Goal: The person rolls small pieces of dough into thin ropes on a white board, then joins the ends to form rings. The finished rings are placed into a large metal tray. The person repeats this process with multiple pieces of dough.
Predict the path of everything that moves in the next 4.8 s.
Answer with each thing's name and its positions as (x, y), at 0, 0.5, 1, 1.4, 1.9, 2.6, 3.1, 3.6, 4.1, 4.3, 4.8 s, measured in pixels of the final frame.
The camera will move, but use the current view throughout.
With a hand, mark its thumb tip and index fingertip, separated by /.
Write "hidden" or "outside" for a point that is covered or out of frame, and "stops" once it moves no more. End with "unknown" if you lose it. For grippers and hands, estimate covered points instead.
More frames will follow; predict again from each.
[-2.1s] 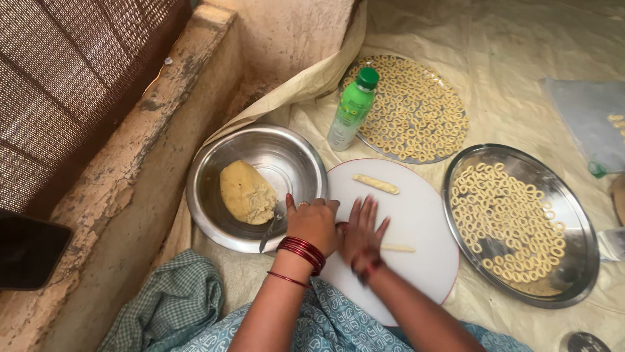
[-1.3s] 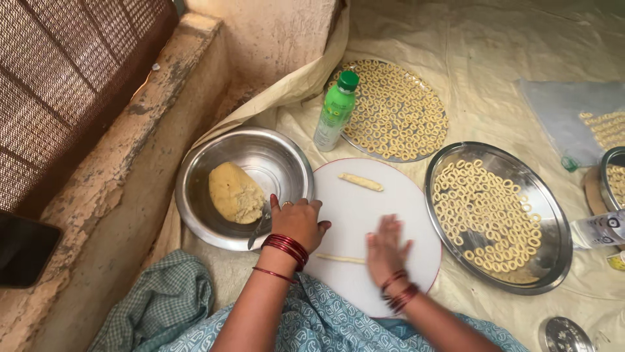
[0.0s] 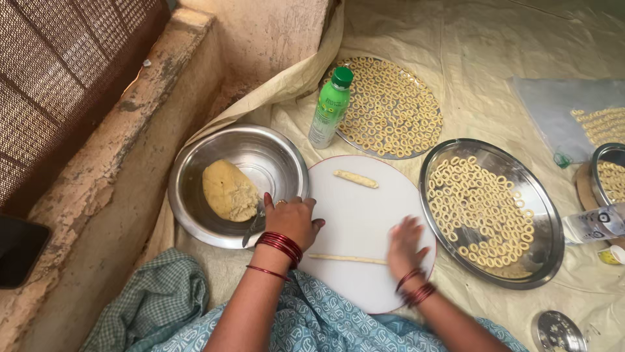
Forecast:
long thin dough rope: (353, 259) (345, 247) (351, 230) (351, 261) (358, 235) (356, 261) (365, 241) (367, 240) (367, 256) (361, 248) (361, 227)
left hand: (321, 224)/(308, 211) (323, 223)/(310, 211) (322, 222)/(309, 210) (324, 225)/(311, 212) (322, 222)/(309, 209) (321, 222)/(308, 210) (323, 219)/(309, 208) (321, 218)/(311, 207) (322, 221)/(309, 207) (322, 219)/(310, 208) (324, 222)/(307, 195)
right hand: (391, 230)/(412, 217) (357, 236)/(383, 219) (365, 204)/(391, 190) (368, 254)/(388, 231) (341, 209)/(367, 191) (340, 267)/(353, 238) (322, 220)/(346, 195) (324, 219)/(334, 191) (315, 260)/(326, 228) (312, 249)/(328, 213) (312, 192)/(333, 168)

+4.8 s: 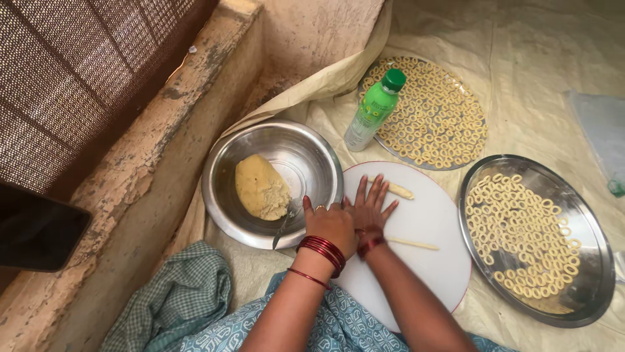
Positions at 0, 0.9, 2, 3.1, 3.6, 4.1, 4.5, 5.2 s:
long thin dough rope: (391, 240) (389, 257) (381, 269) (377, 263) (385, 265) stops
left hand: (359, 233)/(343, 202) (363, 238)/(347, 221) (356, 240)/(342, 224) (353, 238)/(339, 222) (351, 240)/(339, 222) (339, 251)/(330, 230) (336, 255)/(327, 234) (346, 271)/(339, 267)
right hand: (344, 198)/(368, 176) (375, 238)/(406, 222) (416, 269)/(437, 250) (415, 266)/(424, 237) (533, 272)/(473, 250) (533, 273)/(480, 249) (517, 267)/(475, 248) (454, 278)/(439, 274)

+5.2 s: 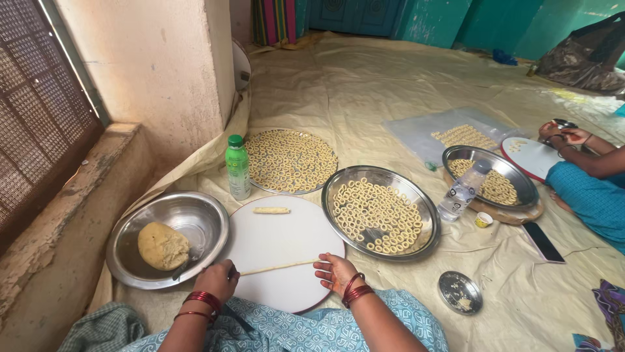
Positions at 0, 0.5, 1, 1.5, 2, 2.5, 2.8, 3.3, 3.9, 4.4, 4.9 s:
short thin dough rope: hidden hidden hidden hidden hidden hidden (298, 262) (345, 263) (332, 224) (274, 229) (274, 229)
left hand: (238, 273)/(233, 274) (243, 278)/(239, 281) (272, 316)/(264, 310) (269, 313)/(265, 308) (266, 281)/(265, 273) (276, 275)/(277, 263) (273, 273)/(274, 267) (285, 264)/(287, 254) (240, 279)/(233, 266) (244, 287)/(244, 279) (257, 279)/(257, 278)
right hand: (328, 253)/(321, 257) (315, 251)/(308, 253) (315, 255)/(309, 255) (334, 256)/(335, 253) (290, 272)/(289, 265) (282, 270)/(281, 265) (291, 261)/(292, 258) (358, 247)/(352, 246) (341, 210)/(335, 209) (300, 243)/(301, 242) (303, 278)/(303, 275)

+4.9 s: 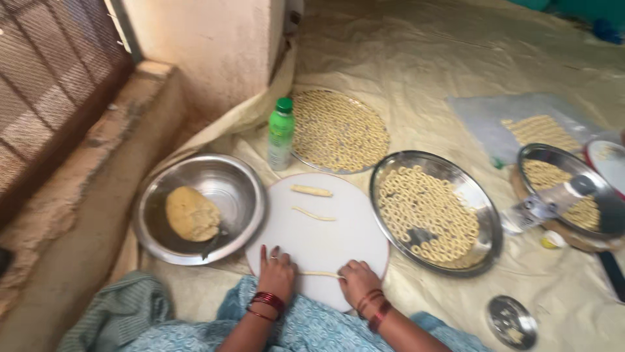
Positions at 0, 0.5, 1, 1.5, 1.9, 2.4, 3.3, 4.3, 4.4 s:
long thin dough rope: (319, 274) (328, 264) (329, 268) (320, 247) (321, 269) (326, 273) (326, 268) (334, 247) (337, 252)
left hand: (291, 273)/(291, 271) (292, 265)/(296, 252) (308, 321)/(305, 317) (307, 317)/(307, 314) (301, 309)/(299, 297) (253, 252)/(239, 245) (251, 248)/(238, 241) (256, 247)/(243, 240) (256, 247)/(244, 241)
right hand: (342, 280)/(342, 277) (364, 261)/(360, 254) (337, 265)/(355, 244) (328, 218)/(356, 206) (328, 265)/(343, 243) (321, 284)/(333, 259) (334, 260)/(341, 239) (288, 241)/(300, 217) (288, 255)/(300, 229)

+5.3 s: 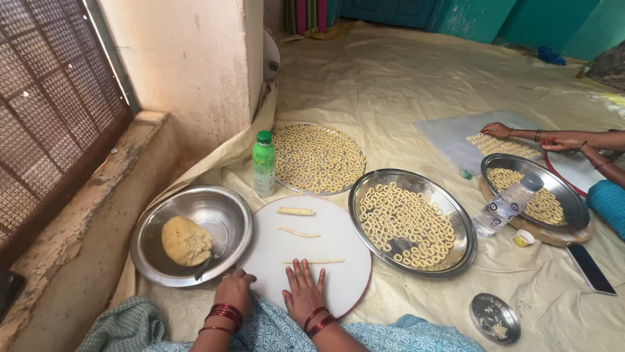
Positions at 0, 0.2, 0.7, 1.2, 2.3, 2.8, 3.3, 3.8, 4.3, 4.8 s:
long thin dough rope: (314, 261) (314, 261) (313, 259) (312, 257) (313, 269) (304, 268) (302, 266) (322, 280) (309, 262) (310, 274)
left hand: (243, 287)/(254, 281) (245, 289)/(252, 288) (241, 299)/(240, 297) (245, 298)/(241, 295) (251, 295)/(249, 295) (256, 279)/(254, 277) (247, 256)/(237, 250) stops
right hand: (284, 292)/(289, 268) (291, 289)/(297, 267) (306, 294)/(319, 272) (290, 287)/(305, 263) (338, 256)/(349, 245) (314, 253)/(336, 238) (313, 251)/(333, 233) (363, 249)/(377, 241) (293, 247)/(312, 226) (296, 271)/(307, 247)

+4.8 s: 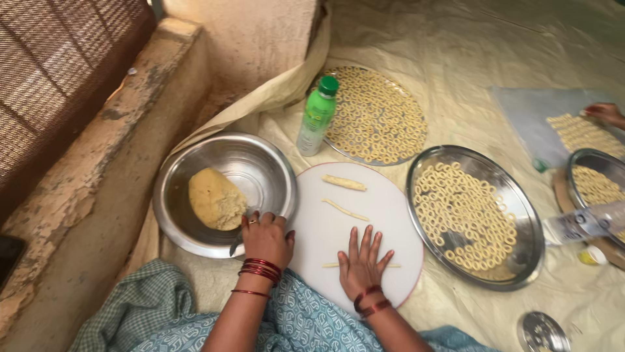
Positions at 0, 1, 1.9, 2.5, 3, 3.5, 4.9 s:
long thin dough rope: (362, 265) (363, 245) (364, 270) (346, 246) (348, 264) (355, 271) (355, 271)
right hand: (341, 253)/(356, 229) (320, 218)/(335, 195) (403, 242)/(419, 225) (363, 214)/(388, 202) (359, 250)/(380, 230) (425, 245)/(440, 230) (365, 233)/(371, 214)

